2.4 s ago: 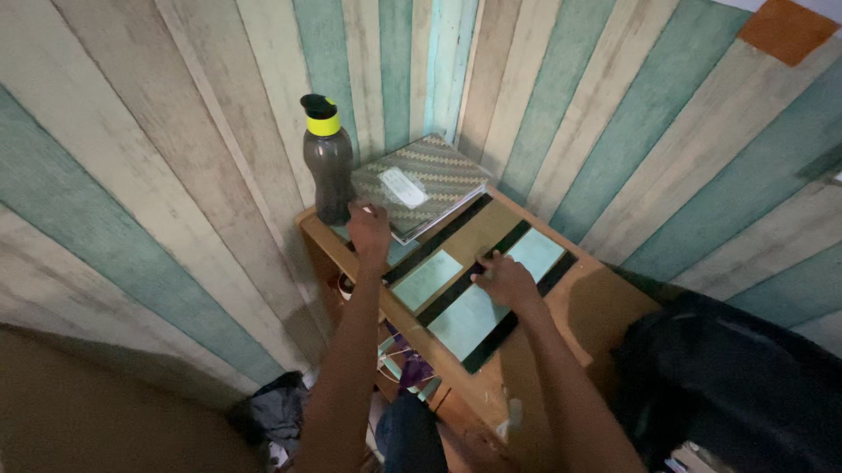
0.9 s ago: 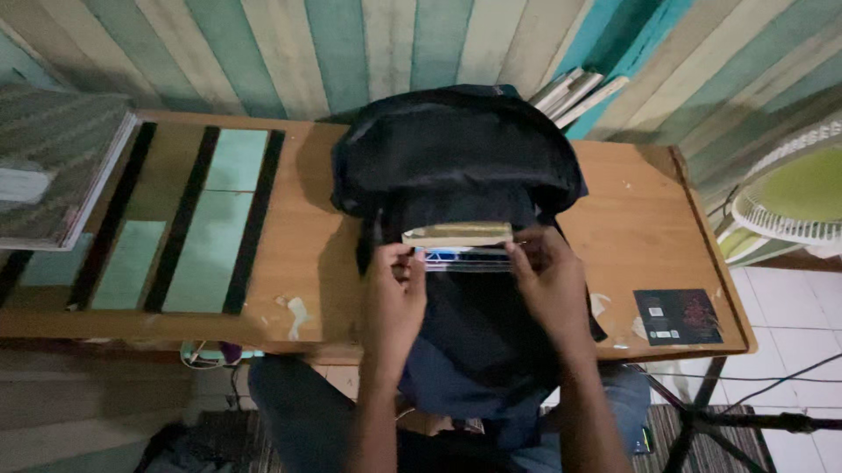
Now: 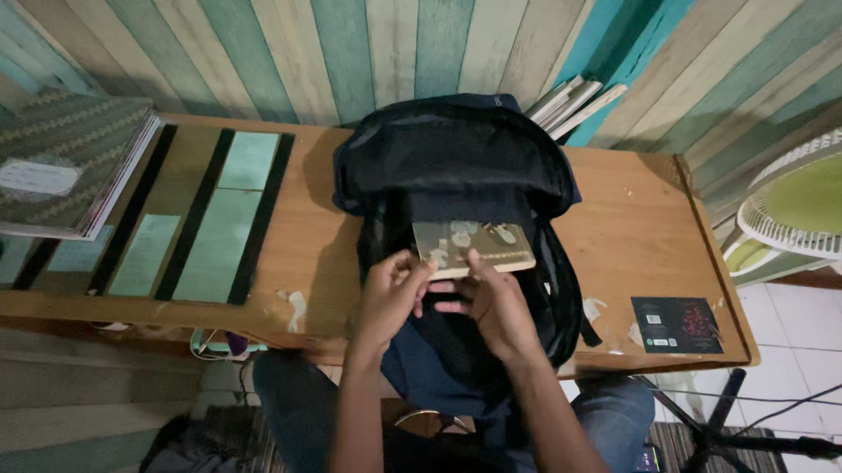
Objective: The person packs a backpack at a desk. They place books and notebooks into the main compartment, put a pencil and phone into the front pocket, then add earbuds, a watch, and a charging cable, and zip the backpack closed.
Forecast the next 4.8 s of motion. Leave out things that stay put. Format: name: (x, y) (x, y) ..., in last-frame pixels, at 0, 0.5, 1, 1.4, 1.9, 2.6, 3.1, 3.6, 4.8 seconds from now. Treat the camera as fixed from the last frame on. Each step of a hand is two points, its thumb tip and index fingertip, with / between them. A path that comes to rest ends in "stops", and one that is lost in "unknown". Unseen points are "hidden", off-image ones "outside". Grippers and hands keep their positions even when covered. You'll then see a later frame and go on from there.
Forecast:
brown Drunken Monster paperback: (472, 248) (522, 314) (570, 263) (514, 190) (324, 134) (167, 154) (208, 162) (196, 161) (219, 146)
left hand: (433, 262)/(431, 279) (418, 255)/(441, 259) (461, 325)/(466, 269) (433, 281)/(412, 240) (224, 230)/(230, 216) (127, 234)/(44, 232) (121, 241)/(47, 242) (116, 239)/(42, 241) (123, 242)/(42, 241)
right hand: (476, 254)/(449, 261) (562, 379)/(572, 332) (739, 308)/(683, 274) (507, 263)/(537, 203) (334, 166)/(338, 136) (178, 153)/(175, 149) (215, 155)/(216, 154) (198, 146)/(200, 153) (183, 188)/(163, 158)

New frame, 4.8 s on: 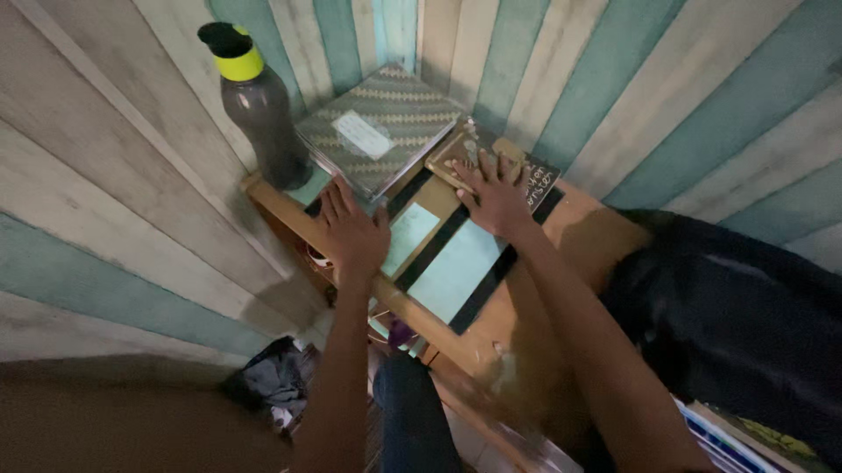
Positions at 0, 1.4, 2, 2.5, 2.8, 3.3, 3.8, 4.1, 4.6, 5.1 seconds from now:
brown Drunken Monster paperback: (495, 166) (478, 182) stops
thick yellow paperback: (770, 438) (714, 418) (724, 406) (786, 471) (762, 456) (713, 353) (583, 177) (510, 135) (499, 163) (496, 164)
left hand: (379, 204)/(333, 175) (615, 355)/(620, 350) (734, 450)/(761, 409) outside outside/(765, 432) (663, 348)/(649, 308) (506, 224)/(487, 203) (485, 203)/(457, 173) (475, 215)/(472, 184) (479, 216)/(470, 188)
right hand: (451, 188)/(449, 155) (743, 447)/(742, 423) (777, 464)/(777, 426) outside outside outside/(816, 403) (621, 226)/(616, 176) (539, 183)/(526, 127) (476, 199)/(469, 154) (469, 209)/(469, 154)

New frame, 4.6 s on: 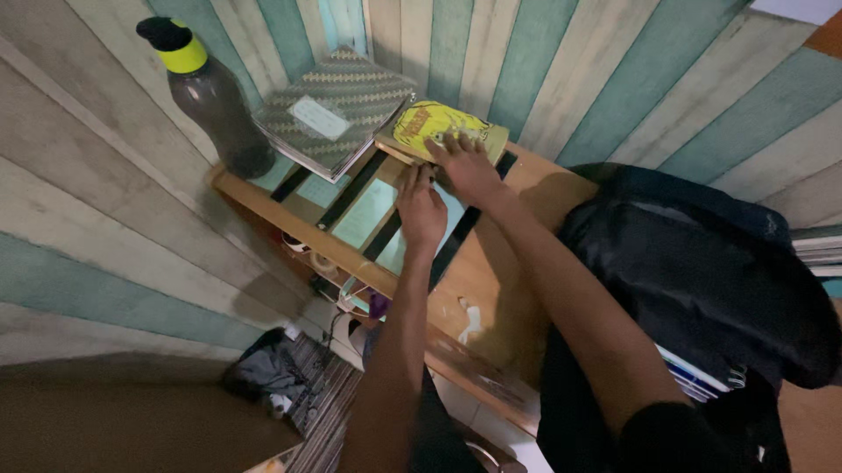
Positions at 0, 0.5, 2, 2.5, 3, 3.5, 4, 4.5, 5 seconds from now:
pink and dark spiral notebooks: hidden hidden hidden (712, 359) (693, 367) (685, 398) (726, 460) (611, 309) (397, 210)
left hand: (430, 185)/(425, 156) (435, 187)/(424, 161) (661, 390)/(663, 371) (682, 386)/(705, 337) (654, 368)/(707, 337) (664, 399)/(707, 384) (652, 458)/(718, 468) (608, 337)/(540, 253) (357, 193)/(325, 186)
right hand: (428, 170)/(417, 128) (424, 181)/(418, 128) (722, 413)/(737, 383) (682, 388)/(697, 345) (686, 397)/(687, 360) (690, 467)/(717, 418) (712, 463)/(760, 415) (633, 336)/(658, 302) (409, 251)/(409, 210)

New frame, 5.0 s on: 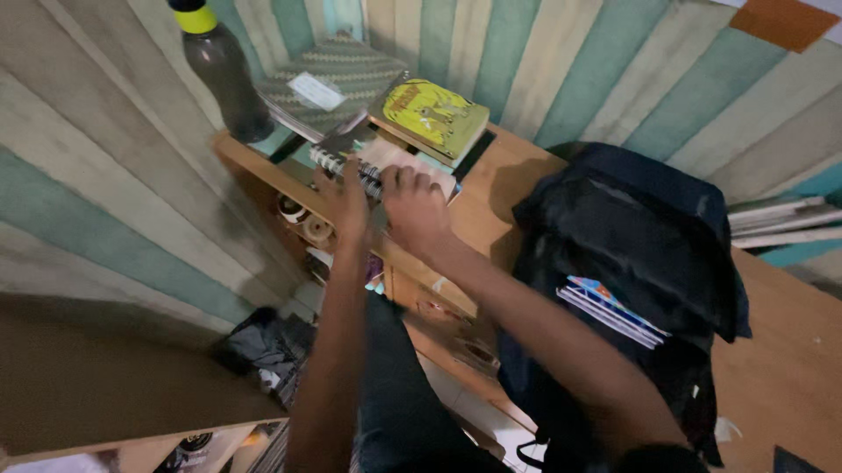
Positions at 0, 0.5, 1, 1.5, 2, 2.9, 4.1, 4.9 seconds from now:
light blue floral notebook: (608, 297) (608, 297) (608, 297) (608, 297) (608, 297) (606, 310) (594, 327) (618, 295)
left hand: (351, 155)/(322, 153) (363, 183)/(331, 165) (364, 171)/(335, 158) (359, 161)/(341, 152) (350, 159)/(341, 154) (594, 302)/(584, 299) (577, 332)/(600, 302) (624, 304)/(601, 248)
right hand: (398, 213)/(398, 174) (375, 243)/(376, 193) (379, 222)/(374, 173) (377, 216)/(376, 171) (374, 219)/(376, 173) (659, 363)/(657, 349) (644, 367)/(653, 329) (669, 359)/(674, 334)

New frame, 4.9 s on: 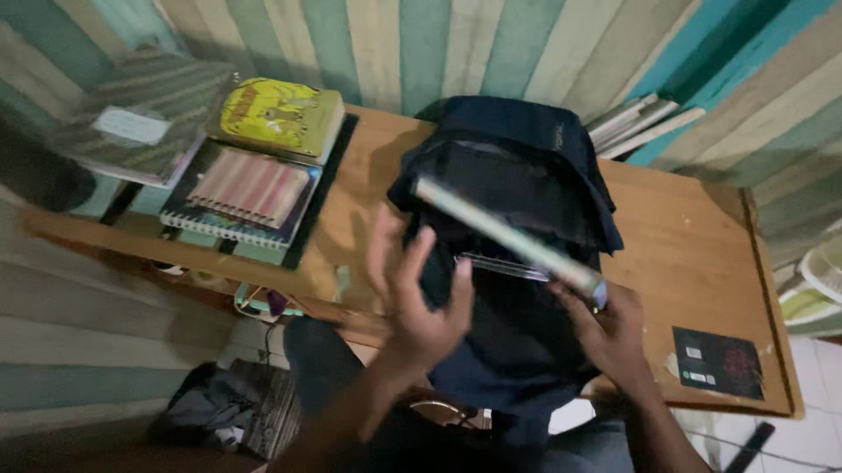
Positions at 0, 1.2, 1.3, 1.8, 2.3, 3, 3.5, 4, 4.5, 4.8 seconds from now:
light blue floral notebook: (510, 240) (242, 108) (215, 104) (240, 76) (276, 93) (272, 114) (274, 106) stops
left hand: (484, 265)/(440, 221) (208, 176)/(200, 161) (192, 173)/(176, 156) (165, 122)/(175, 121) (304, 133)/(313, 145) (300, 141)/(299, 168) (358, 156)/(359, 177) (479, 272)/(466, 273) (494, 278)/(477, 234) (500, 293)/(475, 250)
right hand: (559, 290)/(557, 266) (281, 139)/(285, 103) (264, 130)/(258, 101) (292, 84)/(283, 82) (283, 59)/(283, 44) (272, 74)/(257, 61) (357, 143)/(343, 129) (530, 300)/(522, 285) (549, 292)/(562, 263) (548, 302)/(564, 267)

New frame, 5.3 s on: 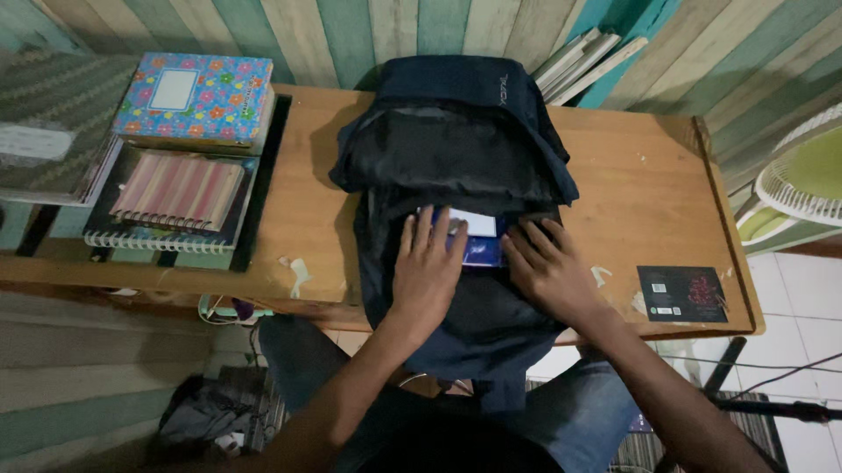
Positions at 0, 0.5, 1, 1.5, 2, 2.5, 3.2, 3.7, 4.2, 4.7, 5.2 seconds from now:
dark blue marbled notebook: (471, 238) (495, 280) (382, 172) (282, 142) (213, 85) (184, 81) (197, 100) (176, 92) (191, 92) stops
brown batik-patterned notebook: hidden hidden (448, 232) (448, 232) (448, 232) (448, 232) (448, 232) (448, 232) (448, 232) (471, 231) (473, 227)
left hand: (449, 261)/(461, 224) (456, 297)/(472, 277) (477, 303)/(404, 237) (272, 204)/(272, 173) (166, 121)/(205, 132) (171, 98)/(188, 135) (196, 119)/(197, 151) (215, 108)/(214, 133) (408, 190)/(398, 197) (422, 248)/(420, 225) (427, 247)/(427, 218)
right hand: (513, 266)/(506, 236) (524, 289)/(506, 246) (455, 243)/(446, 201) (367, 155)/(362, 88) (281, 59)/(272, 46) (191, 42)/(210, 28) (190, 59)/(198, 38) (210, 81)/(200, 58) (414, 200)/(399, 177) (515, 254)/(519, 230) (509, 252)/(518, 218)

